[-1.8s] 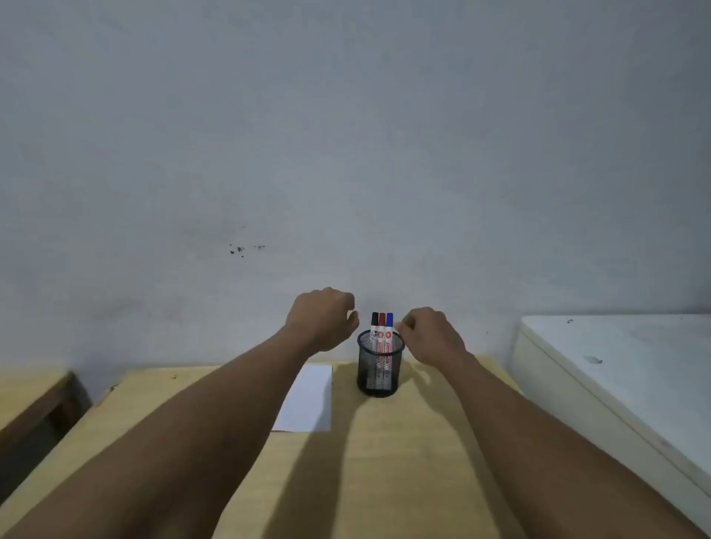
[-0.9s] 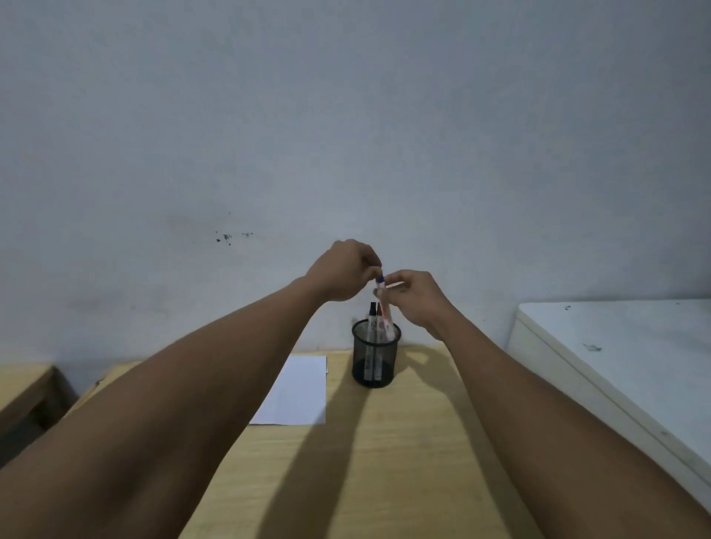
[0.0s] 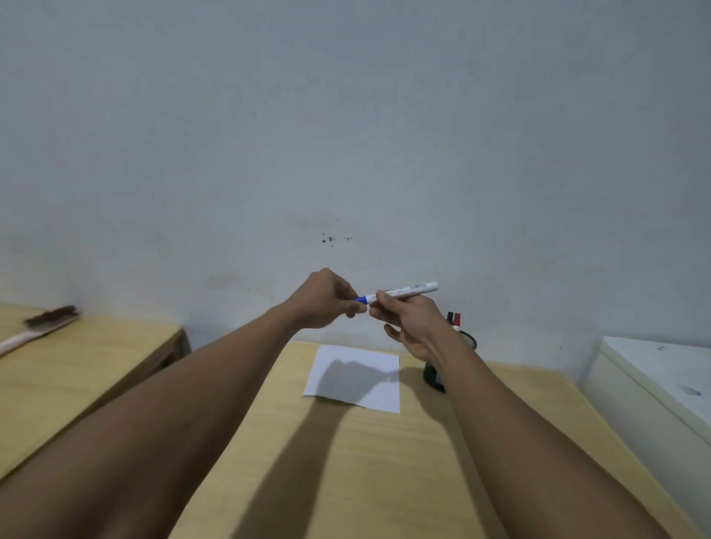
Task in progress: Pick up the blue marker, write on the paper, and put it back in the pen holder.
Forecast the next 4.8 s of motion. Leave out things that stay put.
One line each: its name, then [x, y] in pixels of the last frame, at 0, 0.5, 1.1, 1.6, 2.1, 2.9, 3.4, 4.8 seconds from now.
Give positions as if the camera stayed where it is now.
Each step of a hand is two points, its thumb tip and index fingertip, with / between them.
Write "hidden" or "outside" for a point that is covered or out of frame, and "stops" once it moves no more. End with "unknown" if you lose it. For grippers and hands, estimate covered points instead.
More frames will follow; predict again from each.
blue marker: [398, 293] [363, 314] [349, 333] [350, 335] [350, 335] [362, 321] [433, 293] [486, 293]
blue marker cap: [361, 300] [310, 339] [323, 370] [322, 370] [321, 369] [322, 367] [371, 308] [495, 263]
left hand: [363, 307]/[355, 313] [311, 339]/[307, 353] [323, 369]/[325, 372] [323, 369]/[325, 370] [323, 369]/[324, 369] [323, 364]/[325, 368] [376, 312]/[376, 302] [475, 266]/[473, 253]
right hand: [376, 295]/[374, 297] [346, 317]/[345, 319] [329, 341]/[329, 339] [328, 342]/[331, 343] [327, 342]/[329, 342] [338, 326]/[339, 329] [401, 298]/[399, 299] [481, 290]/[495, 267]

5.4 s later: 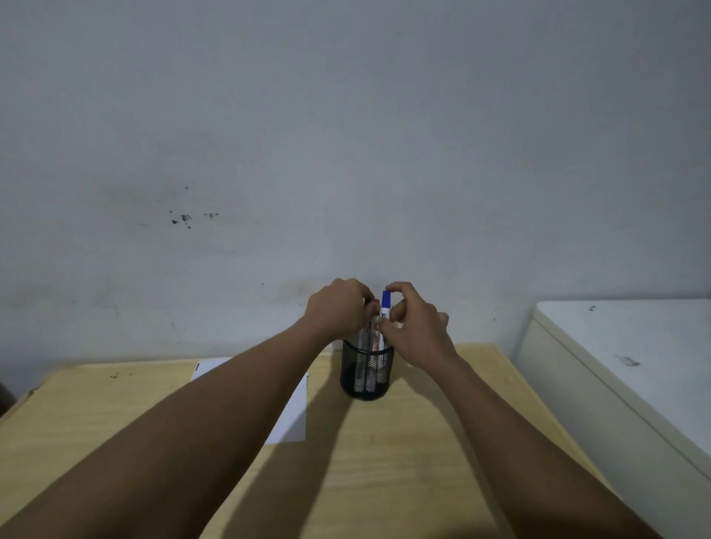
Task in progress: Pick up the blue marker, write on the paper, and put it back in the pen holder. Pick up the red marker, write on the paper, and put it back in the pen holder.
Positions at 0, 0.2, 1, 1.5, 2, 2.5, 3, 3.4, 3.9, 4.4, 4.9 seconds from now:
red marker: [371, 348] [372, 346] [371, 222] [275, 261] [224, 309] [225, 333] [233, 334] [231, 337] [226, 338] [226, 337] [272, 299]
red marker cap: hidden hidden [315, 205] [210, 285] [172, 370] [196, 401] [198, 397] [197, 398] [199, 396] [199, 396] [192, 374]
left hand: [376, 299]/[371, 297] [378, 300]/[374, 301] [299, 202]/[306, 218] [216, 295]/[213, 292] [172, 372]/[170, 377] [194, 401]/[196, 404] [197, 397]/[201, 394] [196, 397]/[199, 394] [197, 394]/[199, 385] [198, 394]/[199, 383] [199, 376]/[203, 372]
right hand: [381, 318]/[384, 292] [383, 314]/[384, 298] [388, 219]/[399, 216] [237, 265]/[238, 263] [190, 313]/[204, 317] [199, 351]/[206, 350] [210, 350]/[213, 357] [209, 353]/[213, 361] [207, 353]/[211, 362] [203, 355]/[209, 362] [251, 299]/[249, 305]

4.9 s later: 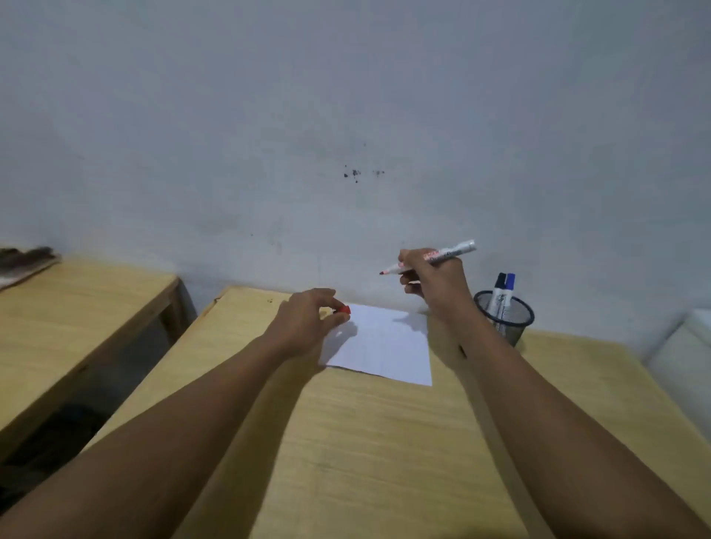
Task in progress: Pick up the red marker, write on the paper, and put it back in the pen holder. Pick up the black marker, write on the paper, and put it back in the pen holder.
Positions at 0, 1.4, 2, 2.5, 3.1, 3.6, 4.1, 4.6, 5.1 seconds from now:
red marker: [430, 258] [697, 202] [637, 232] [560, 262] [516, 304] [500, 314] stops
black marker: [494, 306] [494, 306] [494, 306] [494, 306] [490, 317] [499, 282] [551, 186] [546, 188] [429, 235]
red marker cap: [344, 311] [552, 212] [598, 197] [573, 222] [519, 272] [501, 281] stops
black marker cap: [501, 280] [501, 280] [501, 280] [501, 280] [498, 282] [502, 245] [474, 185] [456, 199] [365, 255]
left hand: [351, 314]/[350, 312] [565, 225]/[562, 210] [625, 204]/[607, 192] [552, 235]/[537, 218] [501, 290]/[499, 269] [506, 253]/[505, 236] [489, 191]/[464, 190] [461, 211]/[456, 203] [372, 248]/[366, 275]
right hand: [402, 256]/[401, 262] [627, 186]/[600, 213] [648, 209]/[660, 203] [558, 255]/[579, 223] [513, 294]/[520, 261] [528, 267]/[535, 250] [558, 176]/[552, 189] [485, 184]/[483, 192] [400, 241]/[396, 235]

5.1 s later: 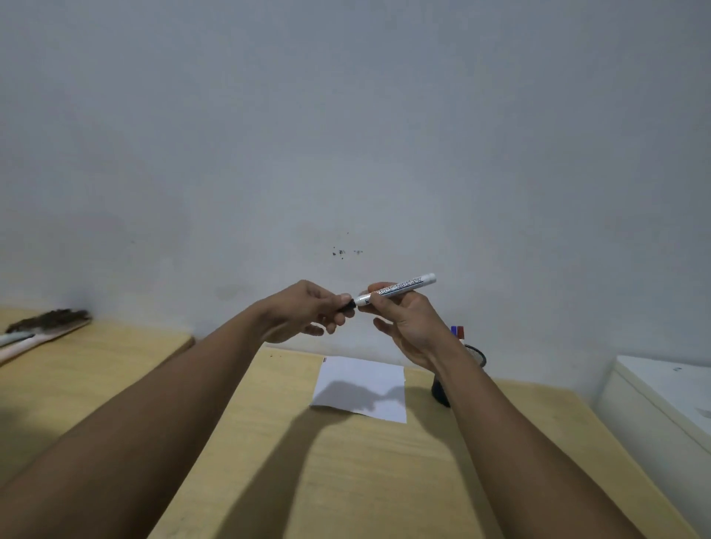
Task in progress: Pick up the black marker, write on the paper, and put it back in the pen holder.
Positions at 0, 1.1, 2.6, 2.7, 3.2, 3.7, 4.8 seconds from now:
black marker: [390, 291] [354, 344] [354, 345] [358, 341] [409, 319] [498, 259] [503, 290]
black marker cap: [347, 306] [330, 380] [329, 378] [329, 377] [339, 346] [419, 266] [458, 287]
left hand: [351, 300]/[348, 321] [330, 377]/[329, 382] [330, 375]/[328, 381] [330, 374]/[328, 381] [346, 351]/[345, 348] [417, 271]/[421, 265] [462, 292]/[462, 281]
right hand: [371, 296]/[369, 292] [334, 352]/[336, 354] [333, 354]/[338, 360] [336, 349]/[340, 353] [382, 326]/[386, 319] [458, 259]/[455, 259] [478, 266]/[471, 295]

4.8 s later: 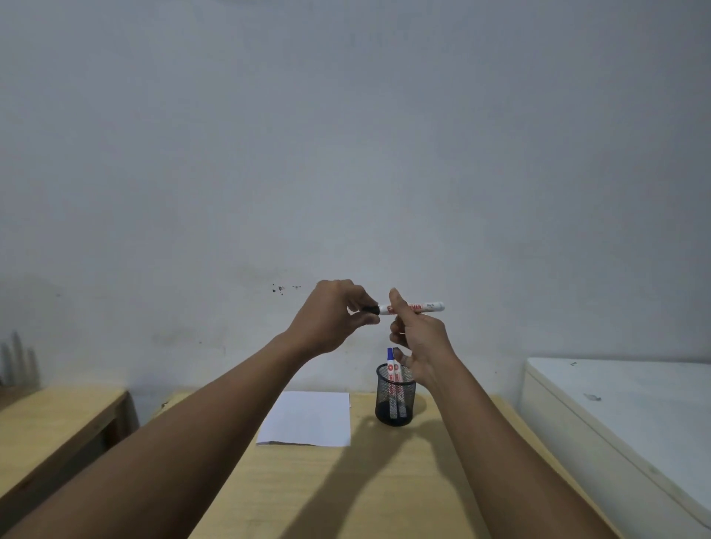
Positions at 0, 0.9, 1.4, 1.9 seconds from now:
black marker: [405, 309] [394, 326] [407, 337] [402, 372]
black marker cap: [371, 310] [381, 311] [408, 310] [401, 345]
left hand: [377, 314]/[376, 305] [386, 313]/[386, 302] [397, 339]/[389, 322] [399, 398]/[390, 367]
right hand: [389, 291]/[387, 316] [397, 313]/[428, 304] [406, 332]/[412, 298] [399, 358]/[400, 338]

